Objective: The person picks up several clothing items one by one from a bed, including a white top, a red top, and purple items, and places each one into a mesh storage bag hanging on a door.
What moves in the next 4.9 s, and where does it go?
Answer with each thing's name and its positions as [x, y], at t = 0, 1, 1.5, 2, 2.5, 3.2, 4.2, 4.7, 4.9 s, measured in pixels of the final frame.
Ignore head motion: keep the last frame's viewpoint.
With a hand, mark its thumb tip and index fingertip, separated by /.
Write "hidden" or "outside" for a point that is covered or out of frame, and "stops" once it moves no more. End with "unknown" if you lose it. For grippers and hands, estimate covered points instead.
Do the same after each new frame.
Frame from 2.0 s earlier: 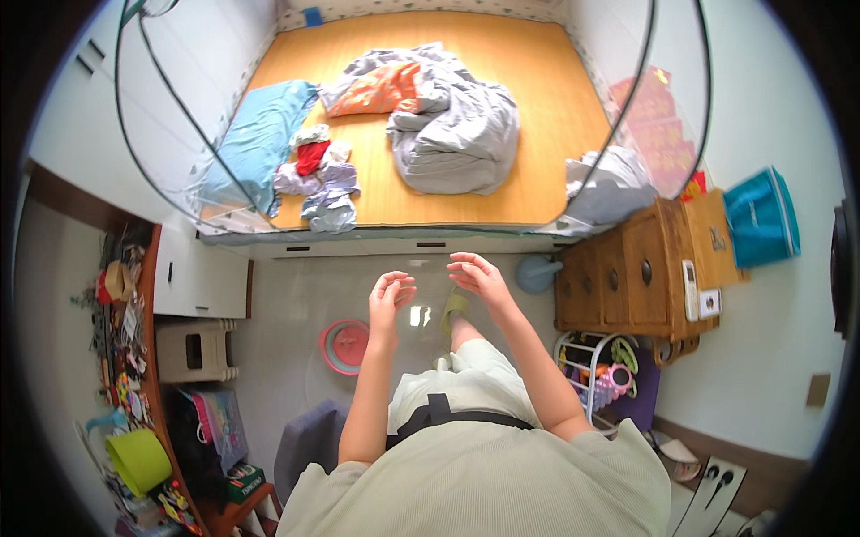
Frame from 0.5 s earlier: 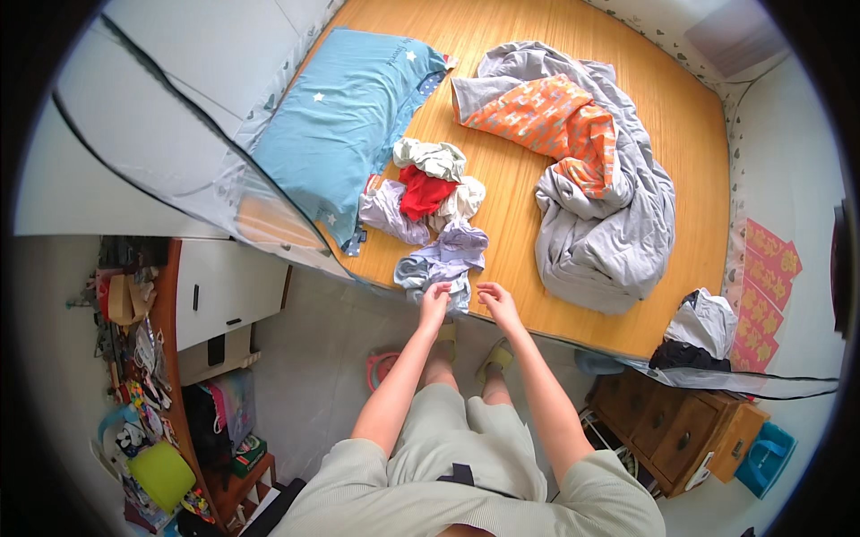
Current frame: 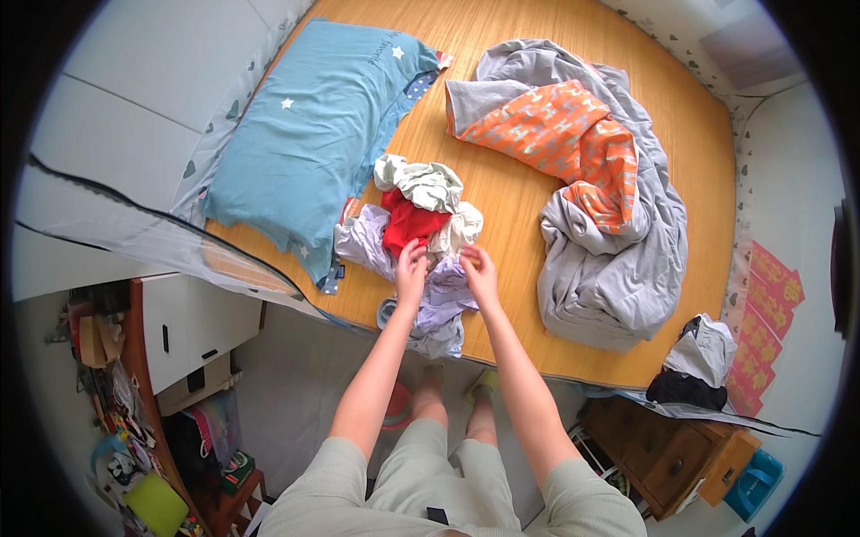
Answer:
pale greenish-white garment: [422, 183] [430, 221] [471, 317] [556, 400] [638, 447] outside outside outside outside
left hand: [423, 257]/[417, 240] [426, 241]/[419, 230] [440, 341]/[450, 307] [516, 411]/[536, 367] [621, 483]/[639, 410] outside/[632, 536] outside outside outside
right hand: [458, 259]/[462, 246] [438, 276]/[441, 271] [523, 296]/[483, 280] [636, 391]/[619, 360] [656, 460]/[657, 443] outside outside outside outside

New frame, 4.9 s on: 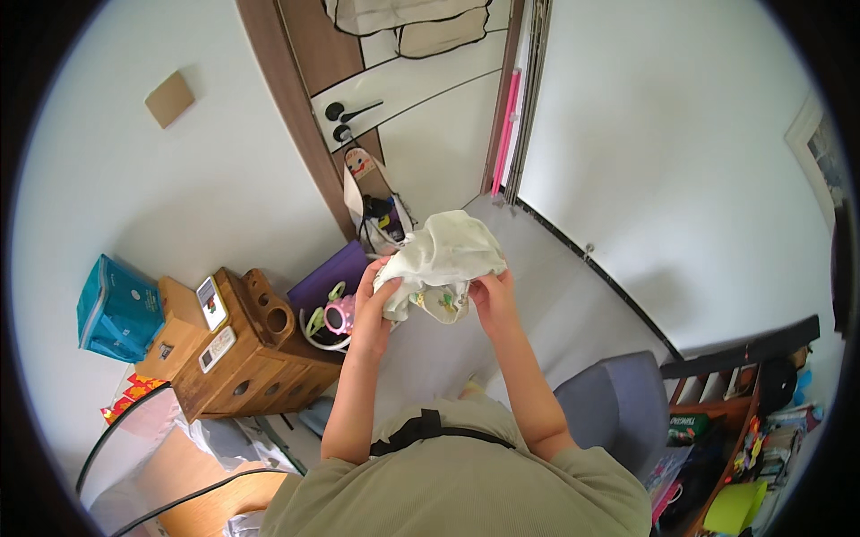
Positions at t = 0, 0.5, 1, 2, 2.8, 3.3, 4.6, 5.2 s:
pale greenish-white garment: [442, 260] [470, 183] [426, 84] outside outside outside outside hidden
left hand: [396, 278]/[393, 260] [443, 175]/[435, 160] [387, 71]/[385, 58] outside outside [382, 20]/[376, 1] [410, 442]/[394, 442] [423, 536]/outside
right hand: [477, 263]/[477, 244] [530, 169]/[519, 155] [474, 61]/[474, 49] outside outside [416, 3]/outside [390, 414]/[375, 425] [375, 525]/[371, 536]

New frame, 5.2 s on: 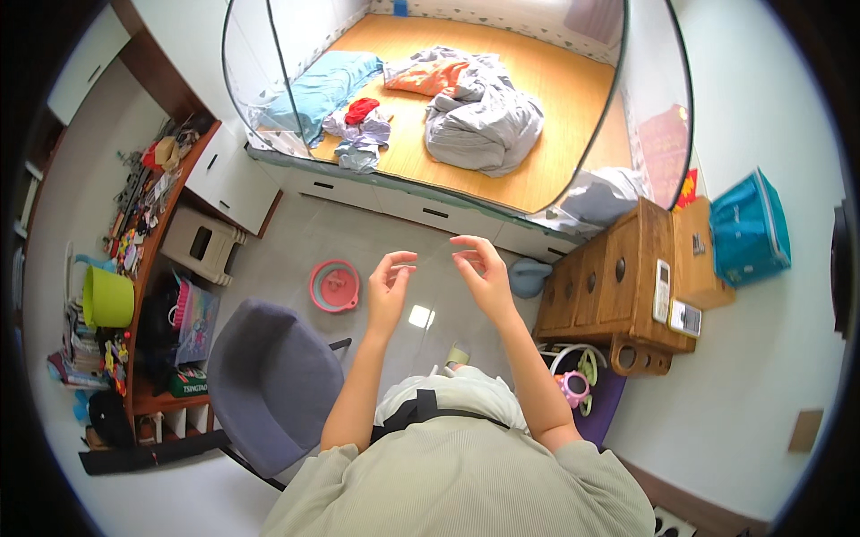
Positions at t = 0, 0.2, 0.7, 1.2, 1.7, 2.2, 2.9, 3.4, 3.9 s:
cream printed garment: hidden hidden [381, 114] [381, 114] [381, 114] [381, 114] [380, 122] [377, 114] [361, 103]
left hand: [406, 269]/[413, 256] [401, 251]/[407, 239] [357, 190]/[361, 181] [328, 162]/[333, 157] [335, 156]/[339, 152] [367, 144]/[371, 143] [371, 139]/[369, 142] [372, 125]/[373, 128] [350, 113]/[355, 113]
right hand: [460, 261]/[456, 243] [456, 237]/[452, 221] [411, 177]/[406, 167] [369, 150]/[367, 143] [363, 133]/[360, 131] [386, 130]/[384, 128] [387, 126]/[396, 121] [387, 121]/[389, 124] [377, 110]/[377, 112]

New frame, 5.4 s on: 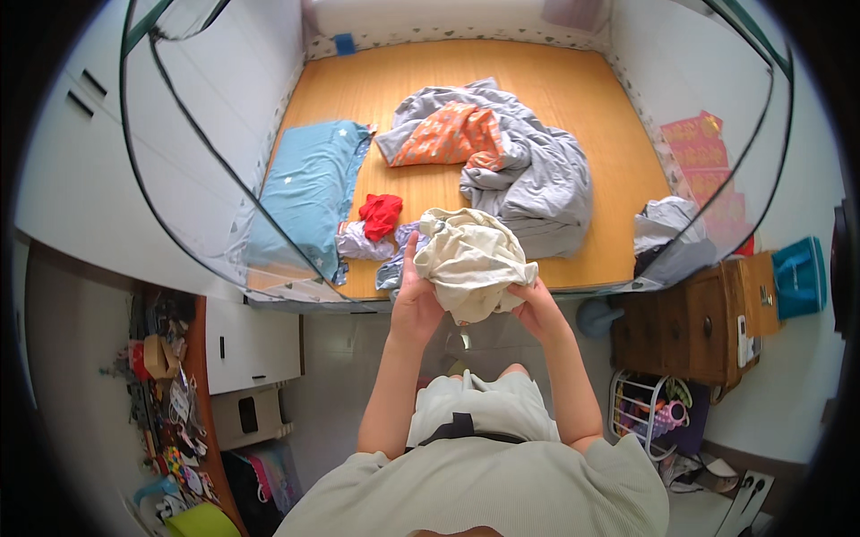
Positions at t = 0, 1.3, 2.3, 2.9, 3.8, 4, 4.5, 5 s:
cream printed garment: [470, 263] [687, 426] [701, 482] outside hidden hidden hidden hidden
left hand: [436, 286]/[417, 234] [696, 410]/[700, 401] [729, 458]/[732, 457] [720, 529]/[724, 526] unknown
right hand: [508, 284]/[502, 264] [693, 457]/[697, 444] [685, 524]/[693, 515] outside unknown

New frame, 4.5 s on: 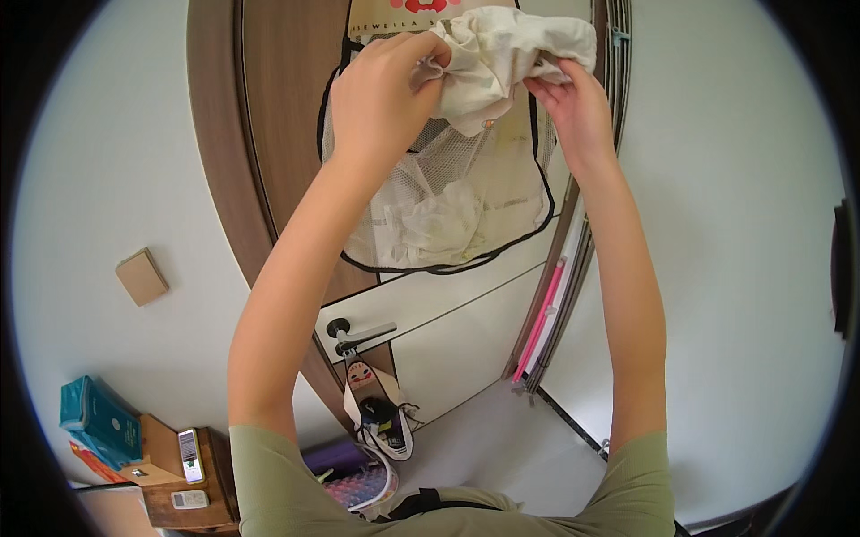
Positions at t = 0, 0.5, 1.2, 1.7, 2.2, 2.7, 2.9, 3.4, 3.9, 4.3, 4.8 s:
cream printed garment: [497, 64] [400, 85] [389, 221] [389, 221] [389, 221] [389, 221] [389, 221] hidden hidden hidden hidden
left hand: [436, 82]/[437, 63] [386, 107]/[383, 98] [364, 154]/[384, 120] [400, 252]/[403, 224] [392, 344]/[390, 327] [347, 456]/[343, 444] [319, 518]/[311, 507] outside unknown
right hand: [562, 60]/[538, 50] [410, 50]/[397, 55] [391, 122]/[381, 109] [470, 219]/[457, 214] [437, 306]/[424, 305] [372, 411]/[360, 412] [336, 473]/[326, 475] outside unknown

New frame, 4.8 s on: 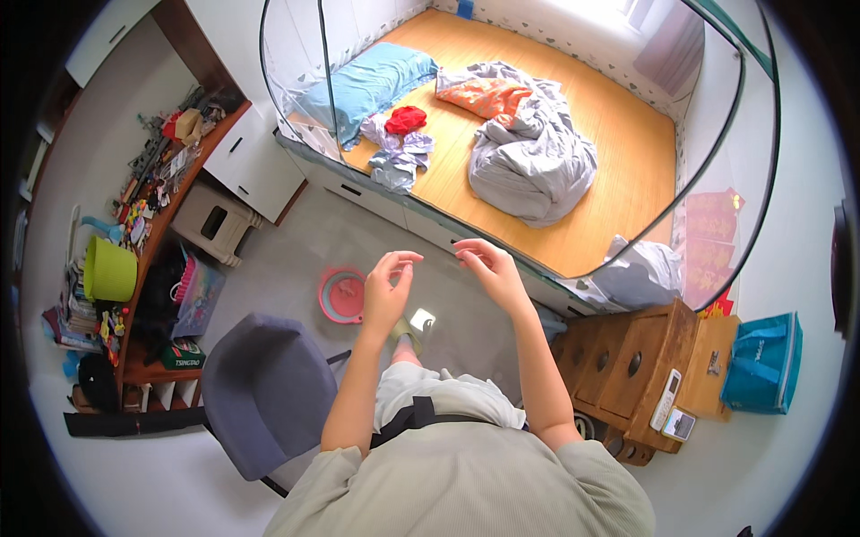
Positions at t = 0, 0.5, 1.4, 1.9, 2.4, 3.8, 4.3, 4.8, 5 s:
red top: [406, 121] [406, 121] [406, 121] [406, 121] [406, 121] [386, 132] [396, 135] [433, 149] [460, 164]
left hand: [408, 264]/[416, 258] [345, 182]/[352, 178] [363, 156]/[368, 156] [403, 152]/[406, 150] [401, 139]/[394, 146] [368, 134]/[379, 135] [364, 124]/[377, 129] [412, 141]/[420, 145] [440, 147]/[447, 155]
right hand: [466, 255]/[458, 248] [397, 173]/[396, 171] [413, 135]/[411, 136] [424, 137]/[423, 137] [422, 124]/[427, 127] [411, 121]/[399, 123] [426, 141]/[420, 144] [467, 162]/[464, 161] [490, 184]/[489, 180]

